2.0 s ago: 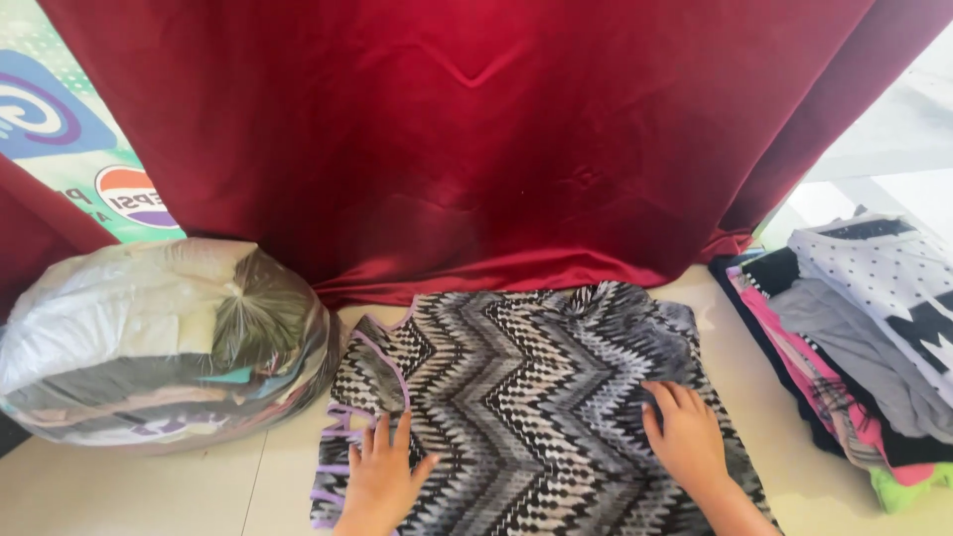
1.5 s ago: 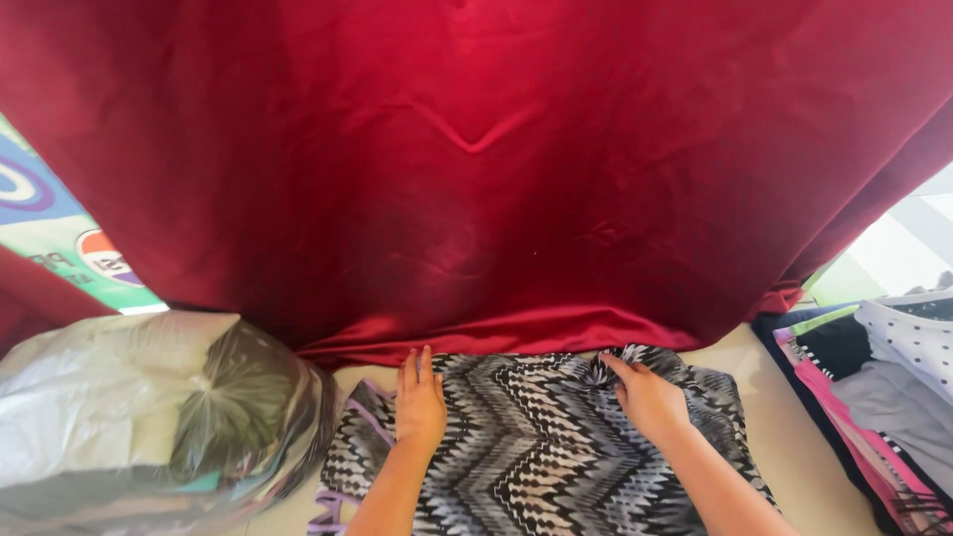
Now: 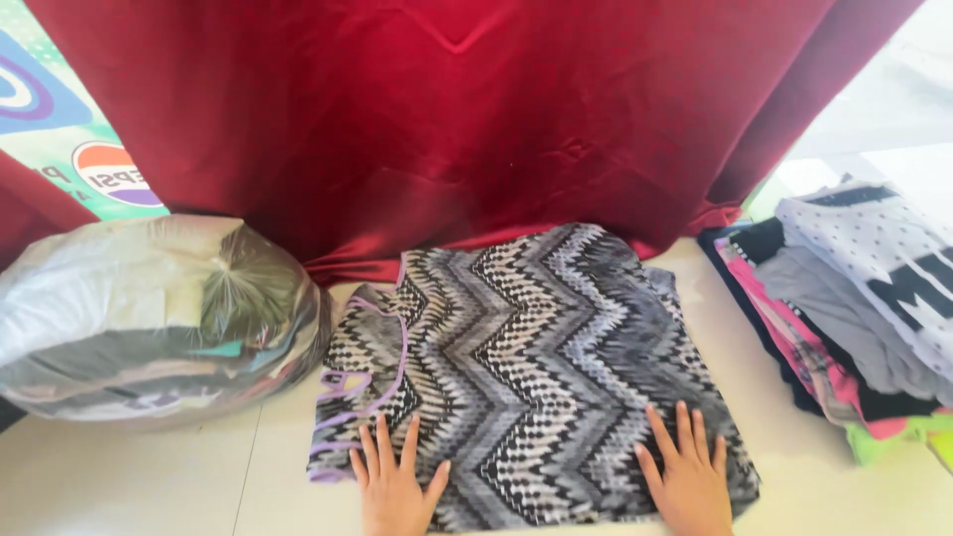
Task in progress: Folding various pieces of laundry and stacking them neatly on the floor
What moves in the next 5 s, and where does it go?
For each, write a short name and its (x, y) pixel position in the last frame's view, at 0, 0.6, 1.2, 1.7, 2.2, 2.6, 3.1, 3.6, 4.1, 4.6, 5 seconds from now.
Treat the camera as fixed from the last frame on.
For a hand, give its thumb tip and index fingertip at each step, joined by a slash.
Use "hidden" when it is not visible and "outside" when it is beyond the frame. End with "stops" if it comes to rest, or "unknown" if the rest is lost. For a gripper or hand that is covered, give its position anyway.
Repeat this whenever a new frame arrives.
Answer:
black and grey zigzag top with purple trim: (533, 387) (537, 384) (539, 394) (536, 366) (529, 359) (524, 359) (534, 410) (533, 406) (527, 404) (523, 427) (524, 452)
left hand: (447, 468)/(411, 420) outside/(442, 513) outside/(432, 533) (431, 415)/(430, 405) (443, 374)/(440, 351) (474, 412)/(459, 367) (482, 476)/(465, 426) (448, 358)/(439, 330) (438, 339)/(436, 319) (434, 343)/(431, 336) (440, 468)/(436, 463)
right hand: (639, 455)/(655, 411) (689, 517)/(679, 486) (698, 527)/(696, 516) (680, 396)/(674, 391) (643, 363)/(636, 336) (600, 393)/(604, 354) (621, 462)/(626, 415) (629, 359)/(630, 333) (597, 307)/(585, 292) (624, 328)/(618, 319) (663, 435)/(646, 422)

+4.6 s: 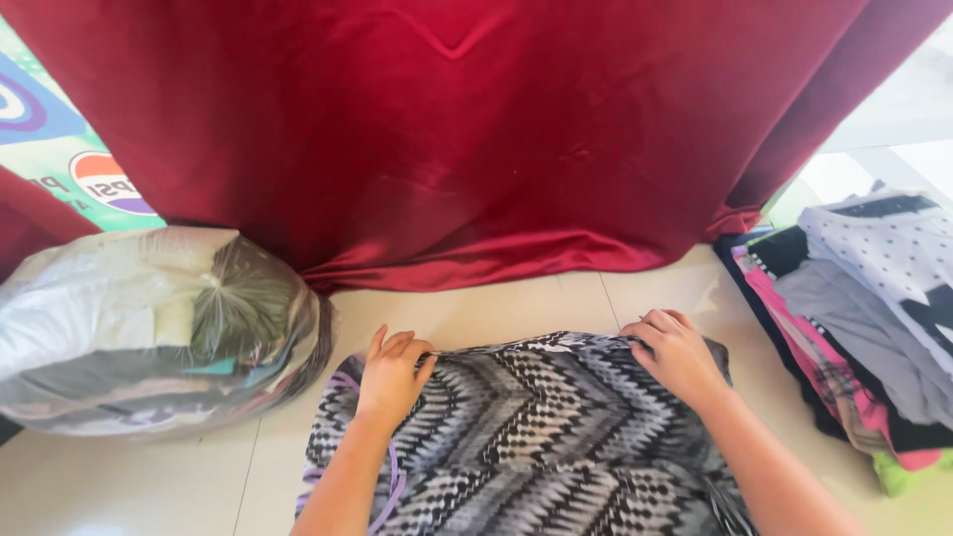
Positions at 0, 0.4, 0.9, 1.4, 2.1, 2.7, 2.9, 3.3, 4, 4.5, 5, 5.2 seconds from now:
black and grey zigzag top with purple trim: (524, 447) (525, 483) (526, 471) (533, 477) (544, 479) (549, 465) (551, 469) (547, 466) (517, 478) (387, 499) (381, 487) (350, 502)
left hand: (432, 358)/(428, 351) (434, 493)/(431, 488) (537, 497)/(528, 446) (529, 496)/(523, 446) (532, 497)/(525, 448) (458, 459)/(439, 412) (421, 463)/(395, 416) (433, 456)/(398, 417) (422, 497)/(419, 466) outside/(267, 507) outside/(441, 495) (433, 530)/(443, 492)
right hand: (631, 345)/(625, 336) (671, 462)/(653, 448) (715, 517)/(715, 470) (706, 418)/(696, 396) (781, 470)/(782, 454) (653, 466)/(667, 421) (666, 466)/(672, 422) (735, 449)/(789, 439) (690, 415)/(679, 407) (365, 498)/(376, 442) (473, 521)/(498, 459) outside/(441, 487)

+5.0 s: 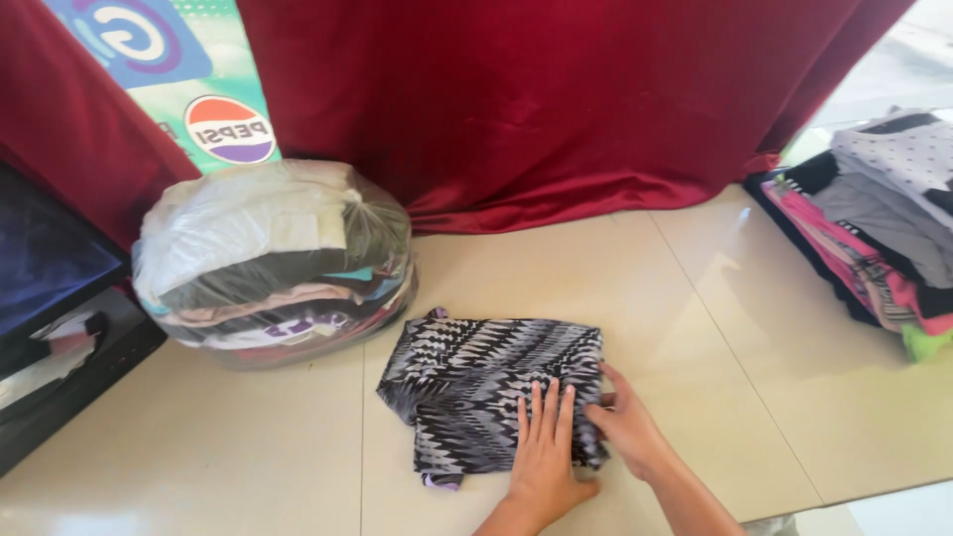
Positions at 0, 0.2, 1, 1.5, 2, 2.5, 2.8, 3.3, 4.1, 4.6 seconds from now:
black and grey zigzag top with purple trim: (499, 395) (487, 398) (561, 412) (569, 250) (684, 400) (837, 357) outside outside outside outside
left hand: (590, 478)/(563, 390) (560, 419)/(563, 389) (474, 353)/(493, 341) (434, 425)/(451, 406) (641, 369)/(667, 351) (714, 312)/(745, 304) (736, 238)/(774, 234) (756, 146)/(799, 154) (895, 119)/(847, 154) (890, 141)/(860, 136)
right hand: (589, 413)/(599, 365) (578, 425)/(576, 373) (576, 368)/(571, 385) (640, 188)/(581, 197) (815, 415)/(751, 404) outside outside outside outside outside

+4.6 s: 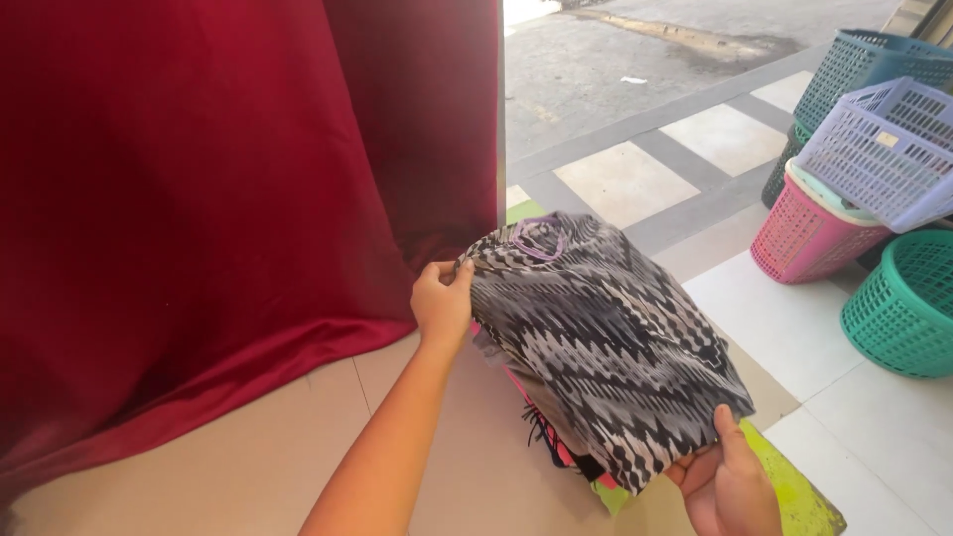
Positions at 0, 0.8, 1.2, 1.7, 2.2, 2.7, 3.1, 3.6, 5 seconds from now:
black and grey zigzag top with purple trim: (599, 342) (598, 313) (593, 324) (558, 311) stops
left hand: (493, 262)/(476, 255) (640, 432)/(677, 366) (622, 470)/(659, 404) outside outside outside outside outside outside
right hand: (725, 405)/(687, 387) (734, 335)/(745, 338) (729, 431)/(723, 417) outside outside outside outside outside outside

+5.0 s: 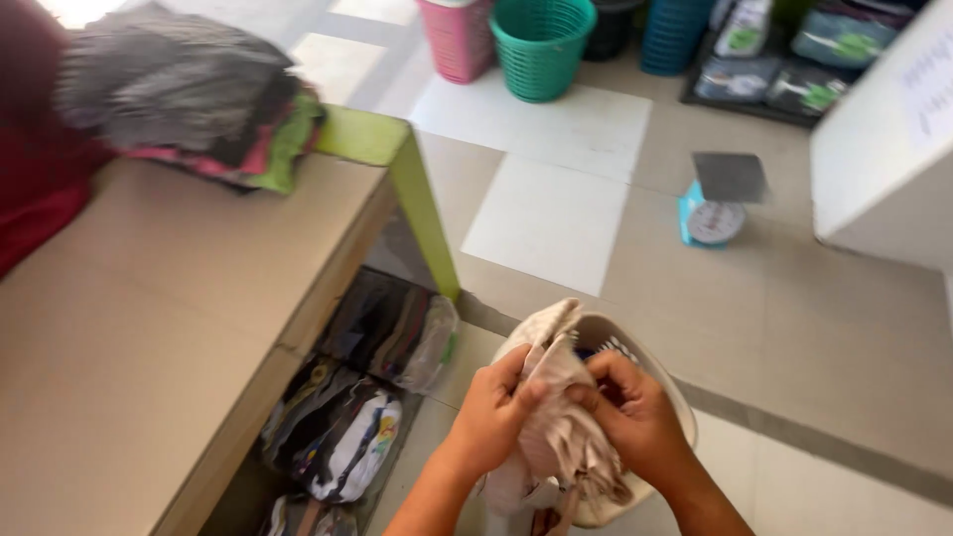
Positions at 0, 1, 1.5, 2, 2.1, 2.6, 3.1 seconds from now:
beige striped long-sleeve top: (563, 417) (173, 344) outside (104, 421) (69, 428) (12, 429) outside
left hand: (546, 386)/(546, 378) (128, 523)/(151, 491) outside (85, 535)/(50, 501) (109, 510)/(69, 489) outside outside
right hand: (575, 392)/(580, 391) (147, 303)/(162, 290) (50, 154)/(64, 155) (215, 326)/(177, 316) (195, 428)/(157, 403) (126, 315)/(81, 317) (52, 227)/(10, 223)

